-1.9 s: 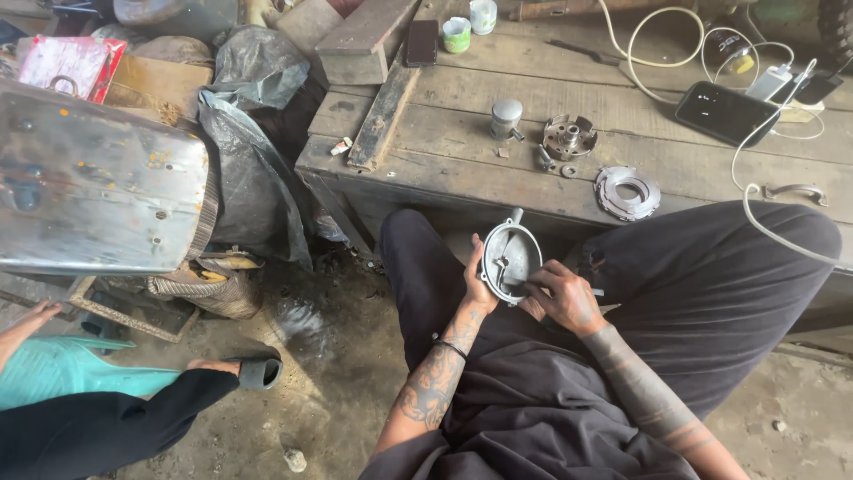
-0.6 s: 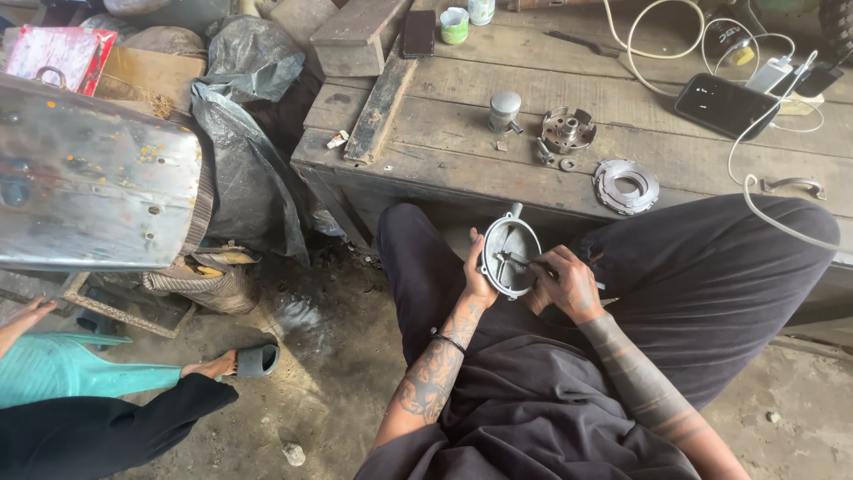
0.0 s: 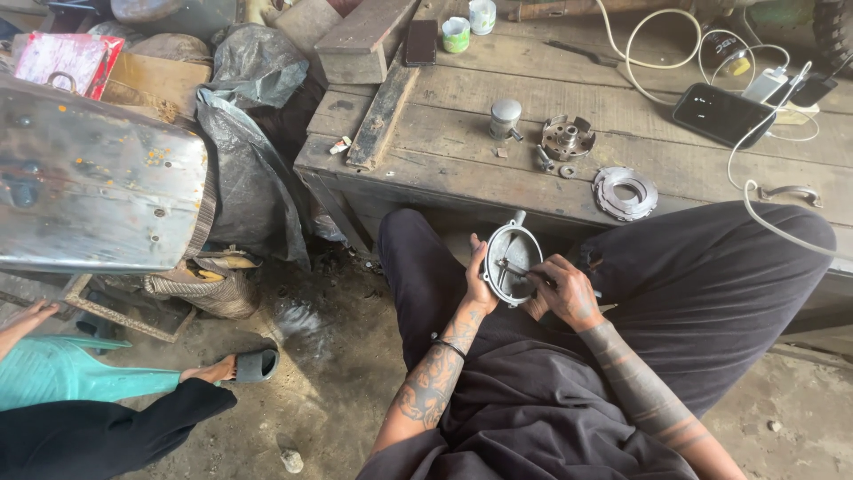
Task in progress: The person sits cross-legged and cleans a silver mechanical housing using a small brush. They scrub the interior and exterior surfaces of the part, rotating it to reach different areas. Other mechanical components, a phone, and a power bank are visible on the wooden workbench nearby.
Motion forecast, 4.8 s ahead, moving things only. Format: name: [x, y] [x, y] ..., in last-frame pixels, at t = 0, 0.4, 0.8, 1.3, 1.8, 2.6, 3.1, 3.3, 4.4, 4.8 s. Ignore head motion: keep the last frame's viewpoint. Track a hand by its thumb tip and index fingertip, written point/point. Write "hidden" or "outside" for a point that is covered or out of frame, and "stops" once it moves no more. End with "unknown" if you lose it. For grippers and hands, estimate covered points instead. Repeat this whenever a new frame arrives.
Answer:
right hand: [531, 278]/[532, 272] [530, 278]/[532, 273] [533, 276]/[534, 271] [534, 276]/[535, 270] [530, 278]/[530, 272] [529, 278]/[529, 272] [527, 283]/[527, 277] [526, 286]/[526, 279] [527, 285]/[527, 277] [521, 290]/[522, 287]

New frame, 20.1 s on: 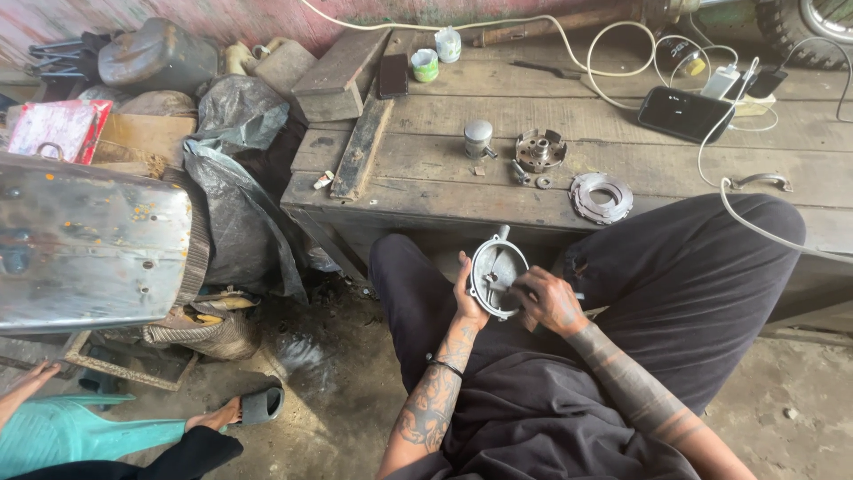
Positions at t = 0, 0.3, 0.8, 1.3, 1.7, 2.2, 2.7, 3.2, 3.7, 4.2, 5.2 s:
small thin brush: [520, 292] [518, 290] [517, 298] [530, 273] [525, 272] [524, 269] [525, 269] [517, 280] [535, 266] [531, 265] [525, 271]
left hand: [471, 254]/[466, 245] [463, 253]/[473, 240] [467, 258]/[466, 244] [471, 261]/[467, 245] [482, 262]/[468, 247] stops
right hand: [515, 292]/[515, 285] [514, 293]/[515, 288] [510, 300]/[512, 294] [525, 279]/[526, 270] [529, 283]/[523, 270] [528, 277]/[524, 267] [525, 277]/[523, 268] [516, 287]/[514, 280] [533, 271]/[532, 257] [531, 275]/[529, 264] [524, 275]/[523, 267]

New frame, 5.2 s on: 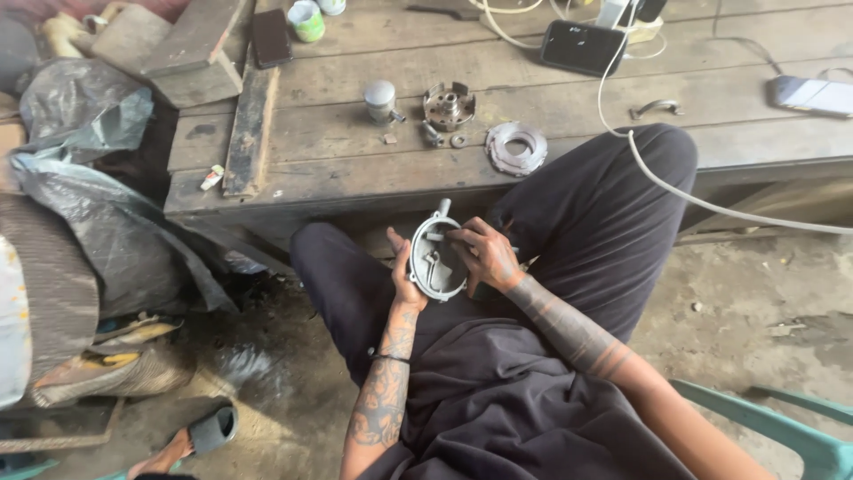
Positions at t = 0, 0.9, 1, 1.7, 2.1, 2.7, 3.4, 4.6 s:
right hand: [453, 244]/[451, 235] [449, 255]/[444, 245] [451, 250]/[448, 241] [446, 251]/[445, 243] [449, 246]/[449, 239] [448, 249]/[446, 241] [452, 247]/[451, 241] [448, 258]/[445, 252]

